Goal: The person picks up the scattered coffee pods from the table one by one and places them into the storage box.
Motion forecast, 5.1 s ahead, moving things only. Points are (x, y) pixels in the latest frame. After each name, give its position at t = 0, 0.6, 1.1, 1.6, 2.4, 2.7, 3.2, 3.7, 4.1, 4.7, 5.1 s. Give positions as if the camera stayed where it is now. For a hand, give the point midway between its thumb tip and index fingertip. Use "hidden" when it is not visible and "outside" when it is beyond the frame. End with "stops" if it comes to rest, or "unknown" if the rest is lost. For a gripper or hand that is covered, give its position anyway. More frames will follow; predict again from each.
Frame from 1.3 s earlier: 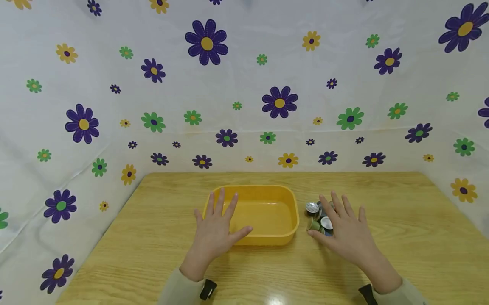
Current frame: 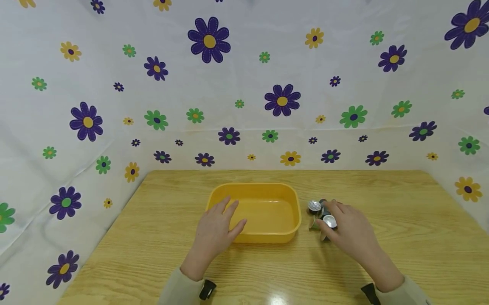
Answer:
left hand: (235, 207) (225, 203) (219, 203) (220, 207) unknown
right hand: (308, 209) (310, 211) (312, 210) (313, 208) (314, 201) (314, 198) (320, 194) (327, 196) (330, 200) (328, 207) (328, 209)

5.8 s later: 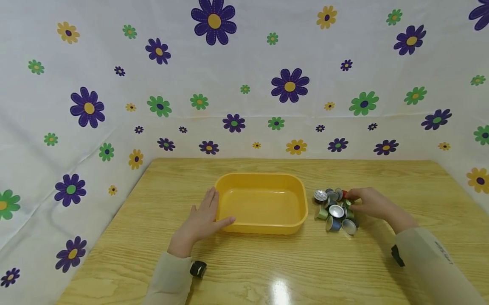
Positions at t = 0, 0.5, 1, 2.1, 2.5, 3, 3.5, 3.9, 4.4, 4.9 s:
light green coffee pod: (347, 204) (347, 204) (350, 202) (351, 188) (339, 186) (323, 186) (309, 185) (303, 184) (296, 183) (287, 185)
right hand: (333, 200) (333, 201) (338, 197) (338, 184) (326, 183) (311, 183) (300, 182) (294, 181) (287, 180) (278, 181)

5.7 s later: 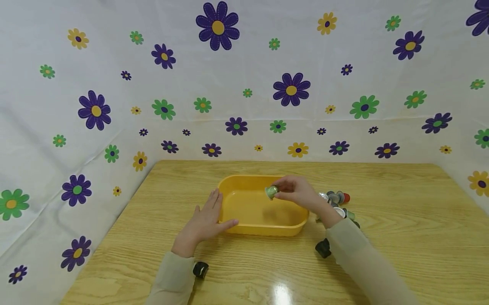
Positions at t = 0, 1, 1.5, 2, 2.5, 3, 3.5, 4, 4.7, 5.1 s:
light green coffee pod: (271, 191) (249, 199) (244, 199) (240, 201) (238, 203) (242, 221) stops
right hand: (264, 188) (242, 195) (238, 195) (235, 196) (233, 197) (232, 197) (235, 196) (244, 195) (265, 191) (275, 191)

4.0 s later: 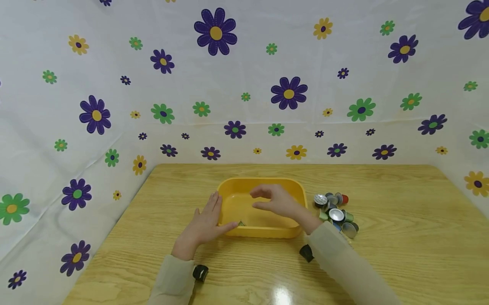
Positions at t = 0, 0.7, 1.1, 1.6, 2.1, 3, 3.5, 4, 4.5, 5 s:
right hand: (243, 197) (264, 194) (273, 193) (283, 193) (294, 194) (315, 195) (325, 198) (328, 203) (333, 213) (335, 218)

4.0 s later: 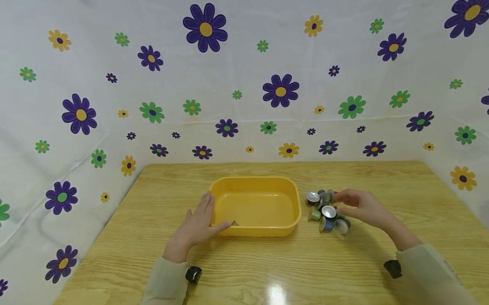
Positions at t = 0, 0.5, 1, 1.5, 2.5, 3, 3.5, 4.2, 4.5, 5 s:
dark coffee pod with silver interior: (342, 225) (342, 225) (342, 225) (342, 224) (342, 226) (343, 227) (340, 219) (339, 209) (341, 203) (345, 197)
right hand: (320, 201) (325, 210) (327, 215) (327, 220) (325, 224) (325, 224) (325, 217) (323, 208) (325, 202) (328, 195)

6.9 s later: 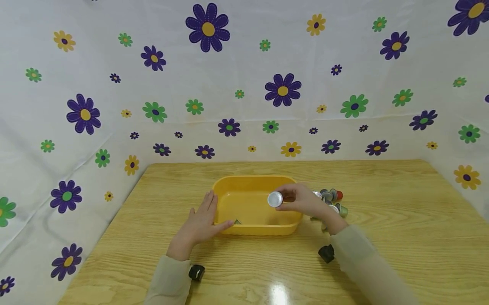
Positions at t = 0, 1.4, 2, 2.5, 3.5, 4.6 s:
dark coffee pod with silver interior: (276, 199) (253, 222) stops
right hand: (264, 199) (252, 202) (253, 201) (257, 201) (284, 197) (316, 195)

